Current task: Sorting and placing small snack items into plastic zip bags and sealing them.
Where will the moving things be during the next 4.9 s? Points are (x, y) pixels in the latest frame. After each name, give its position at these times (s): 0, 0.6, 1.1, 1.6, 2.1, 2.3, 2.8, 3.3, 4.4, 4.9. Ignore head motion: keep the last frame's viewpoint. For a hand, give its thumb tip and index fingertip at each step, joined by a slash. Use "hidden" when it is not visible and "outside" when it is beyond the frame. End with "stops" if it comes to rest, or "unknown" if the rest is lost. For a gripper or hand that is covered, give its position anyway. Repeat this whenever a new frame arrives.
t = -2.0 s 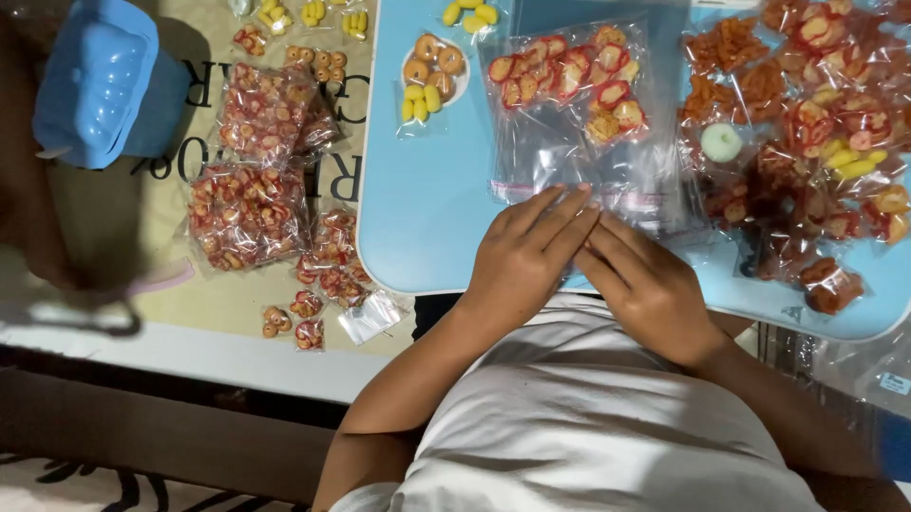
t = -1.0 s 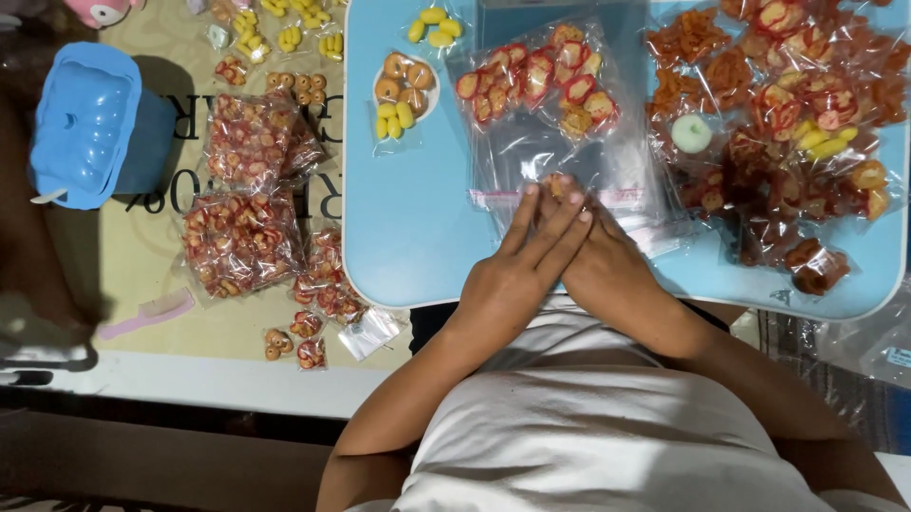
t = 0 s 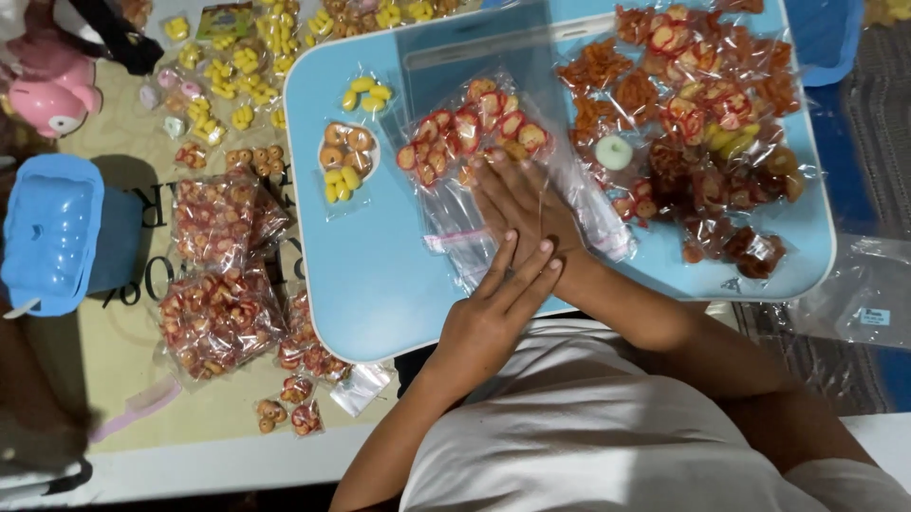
small packet of red-rimmed crackers: (477, 171) (484, 170) (484, 170) (484, 170) (484, 170) (484, 170) (484, 170) (484, 170) (505, 155) (507, 167)
small packet of red-rimmed crackers: hidden hidden (680, 115) (671, 120) (554, 206) (507, 240) (501, 237) (483, 222) (472, 187) (467, 195)
left hand: (523, 291)/(560, 260) (511, 294)/(559, 261) (495, 290)/(556, 262) (497, 295)/(557, 266) (526, 290)/(563, 258) (527, 290)/(561, 258) (526, 292)/(560, 258) (526, 295)/(561, 261) (530, 297)/(563, 259) (521, 302)/(556, 265)
right hand: (496, 231)/(468, 185) (628, 284)/(603, 272) (701, 116)/(694, 155) (696, 119)/(677, 118) (560, 281)/(543, 288) (538, 264)/(535, 268) (529, 256)/(523, 234) (506, 259)/(500, 231) (506, 239)/(471, 199) (604, 317)/(569, 302)

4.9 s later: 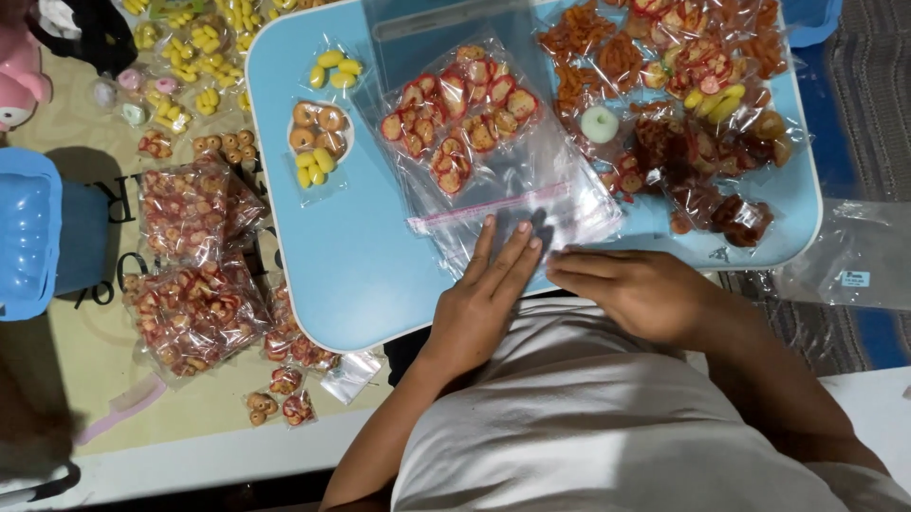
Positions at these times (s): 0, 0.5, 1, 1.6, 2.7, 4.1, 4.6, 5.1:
small packet of red cracker pieces: (703, 65) (703, 65) (710, 58) (637, 180) (522, 197) (517, 154) stops
small packet of red-rimmed crackers: hidden hidden hidden (631, 201) hidden (552, 264) (495, 189) (496, 190)
left hand: (507, 281)/(542, 241) (451, 304)/(492, 261) (466, 290)/(455, 308) (478, 284)/(511, 261) (516, 265)/(544, 225) (507, 271)/(527, 214) (488, 257)/(511, 207) (504, 265)/(540, 226)
right hand: (593, 292)/(557, 279) (641, 206)/(614, 210) (704, 72)/(727, 18) (650, 180)/(622, 153) (528, 232)/(524, 227) (571, 261)/(547, 251) (518, 234)/(502, 205) (528, 258)/(512, 235)

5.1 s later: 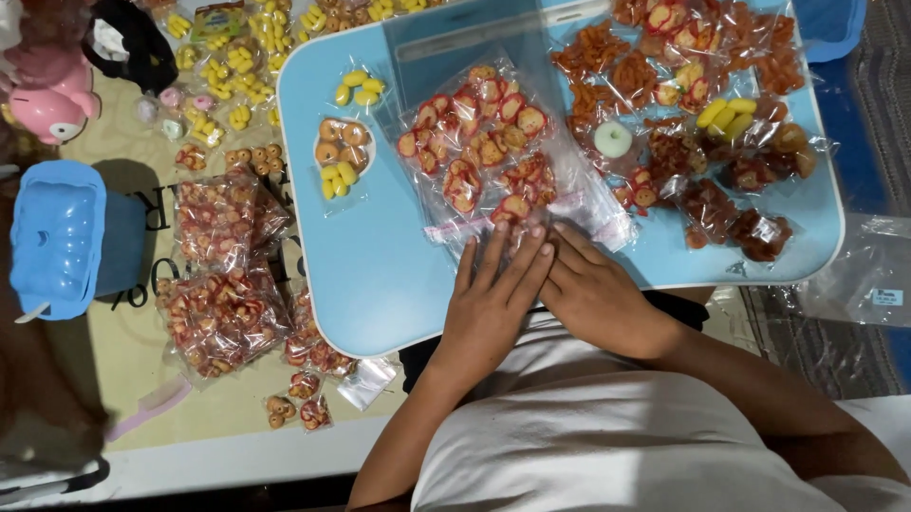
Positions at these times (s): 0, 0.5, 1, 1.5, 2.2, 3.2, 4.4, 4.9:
small packet of red cracker pieces: (531, 178) (531, 178) (557, 158) (548, 175) stops
small packet of red-rimmed crackers: (512, 210) (504, 190) (525, 177) (511, 192) stops
small packet of red-rimmed crackers: hidden hidden hidden hidden (586, 294) (477, 216) (485, 227) (485, 227)
left hand: (519, 282)/(555, 245) (519, 283)/(508, 225) (515, 283)/(473, 216) (513, 280)/(484, 222) (516, 278)/(530, 266) (508, 289)/(522, 255) unknown
right hand: (542, 276)/(527, 253) (516, 265)/(514, 243) (508, 264)/(514, 202) (692, 182)/(698, 137) (609, 285)/(589, 285) (513, 259)/(490, 243) (583, 311)/(566, 318) (580, 315)/(565, 319)

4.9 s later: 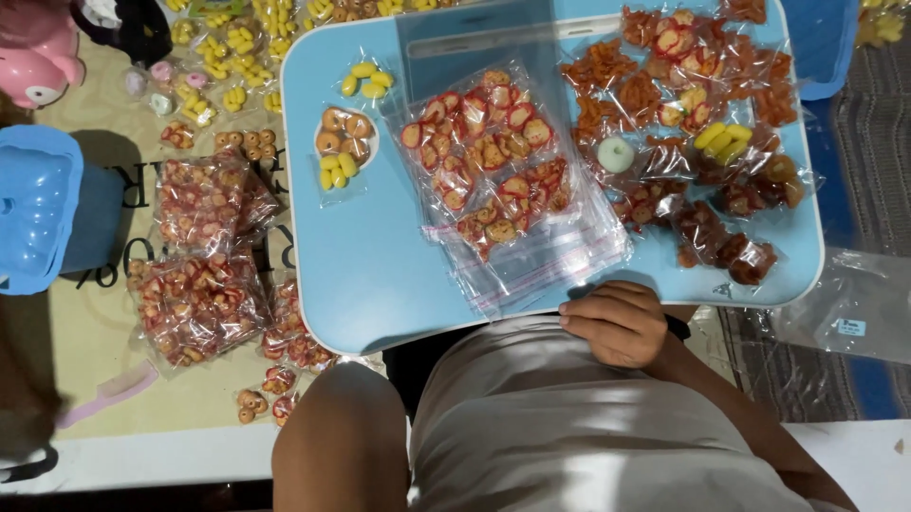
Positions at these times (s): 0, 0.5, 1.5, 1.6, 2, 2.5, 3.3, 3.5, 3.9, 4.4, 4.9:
right hand: (575, 323)/(559, 327) (593, 304)/(592, 308) (501, 320)/(501, 314) (498, 324)/(501, 319) (501, 319)/(508, 320) (503, 326)/(505, 311) (505, 315)/(510, 317) (508, 315)/(513, 316) (531, 316)/(536, 312) (499, 299)/(496, 302) (491, 313)/(496, 303)

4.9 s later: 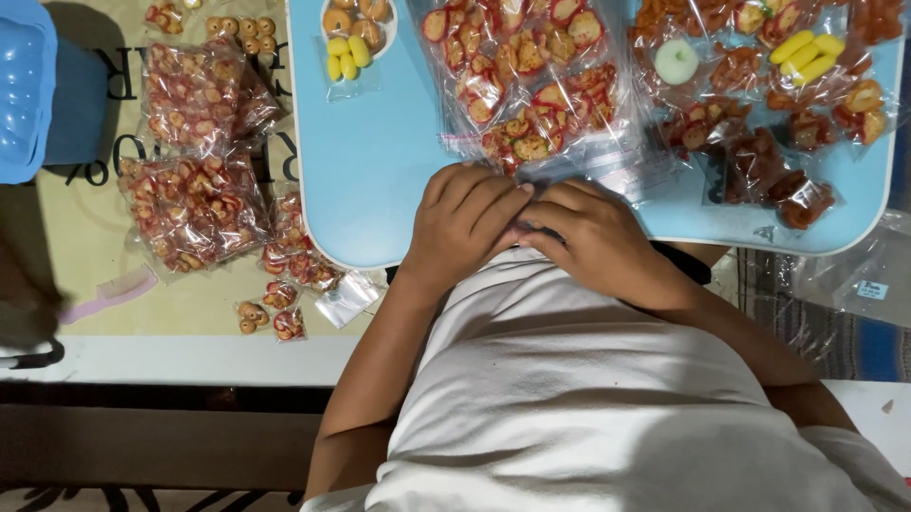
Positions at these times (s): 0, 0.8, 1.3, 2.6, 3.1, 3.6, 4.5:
clear zip bag of red-rimmed snacks: (532, 78) (531, 88) (532, 87) (515, 112) (512, 114) (514, 121) (523, 140)
left hand: (531, 233)/(530, 189) (539, 211)/(510, 220) (546, 241)/(515, 213) (491, 256)/(496, 232) (480, 245)/(487, 244) (473, 241)/(478, 244) (453, 209)/(461, 227)
right hand: (520, 235)/(527, 224) (559, 255)/(571, 256) unknown

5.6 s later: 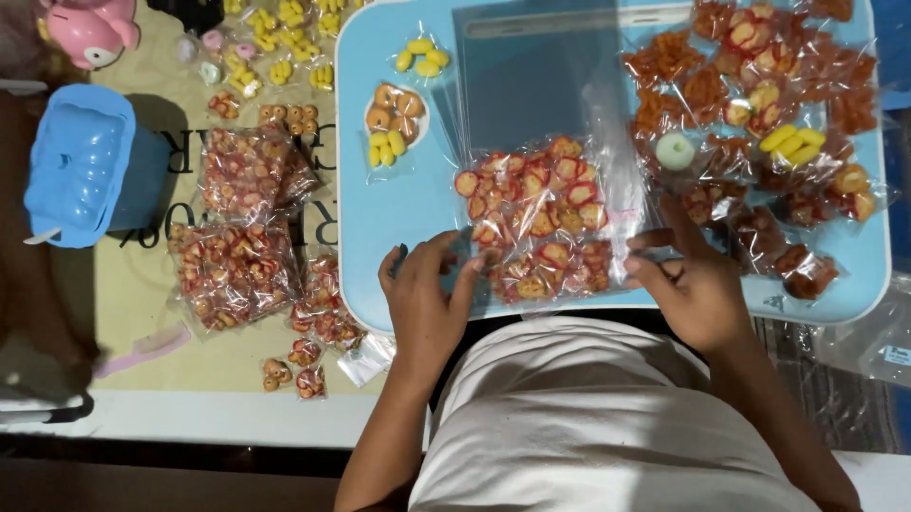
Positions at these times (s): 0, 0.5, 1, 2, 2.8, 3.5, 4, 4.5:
clear zip bag of red-rimmed snacks: (538, 220) (528, 215) (513, 226) (307, 278) stops
empty clear zip bag: hidden hidden hidden (564, 197) (575, 180) (572, 167) (565, 163) (564, 174)
left hand: (478, 258)/(463, 243) (559, 294)/(518, 213) (505, 316)/(515, 264) (450, 274)/(431, 236) (529, 260)/(533, 262) (565, 268)/(551, 261) (537, 242)/(535, 235) (514, 260)/(532, 222)
right hand: (634, 259)/(663, 198) (539, 306)/(548, 229) (561, 323)/(572, 235) (639, 288)/(636, 268) (618, 274)/(610, 274) (584, 261)/(572, 259) (607, 248)/(586, 252) (664, 185)/(682, 124)

